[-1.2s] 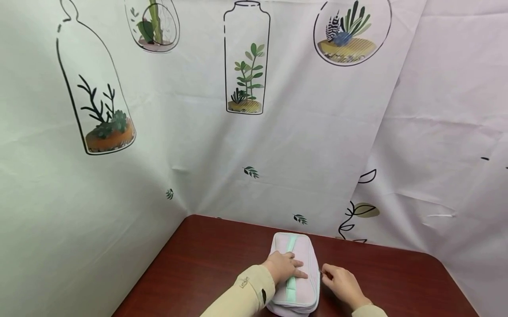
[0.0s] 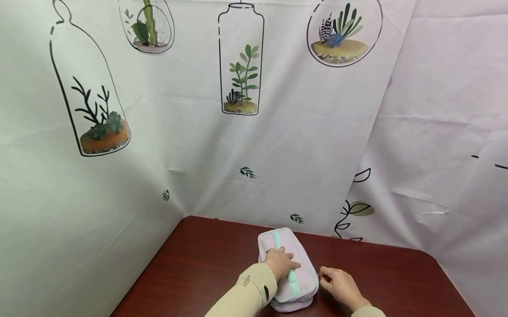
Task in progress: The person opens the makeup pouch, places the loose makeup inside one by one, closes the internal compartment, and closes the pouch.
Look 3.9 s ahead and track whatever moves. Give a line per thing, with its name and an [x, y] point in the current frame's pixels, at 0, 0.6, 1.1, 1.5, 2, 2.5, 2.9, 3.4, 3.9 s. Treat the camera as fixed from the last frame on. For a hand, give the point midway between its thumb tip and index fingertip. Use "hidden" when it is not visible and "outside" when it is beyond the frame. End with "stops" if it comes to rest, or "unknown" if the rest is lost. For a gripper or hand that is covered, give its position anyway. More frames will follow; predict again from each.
left hand: [287, 284] [284, 281] [281, 281] [284, 279] [286, 277] [287, 275] [289, 272] [291, 269] [292, 269]

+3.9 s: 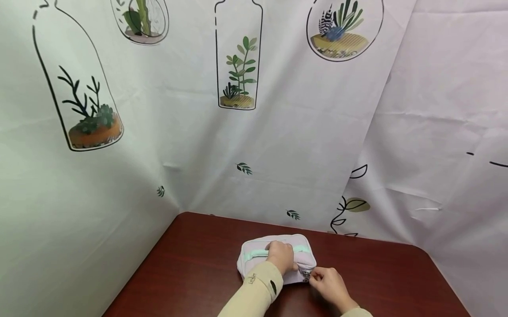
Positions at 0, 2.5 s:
pale pink makeup pouch with mint handle: [276, 260] [290, 262]
left hand: [289, 265] [256, 264]
right hand: [311, 285] [325, 267]

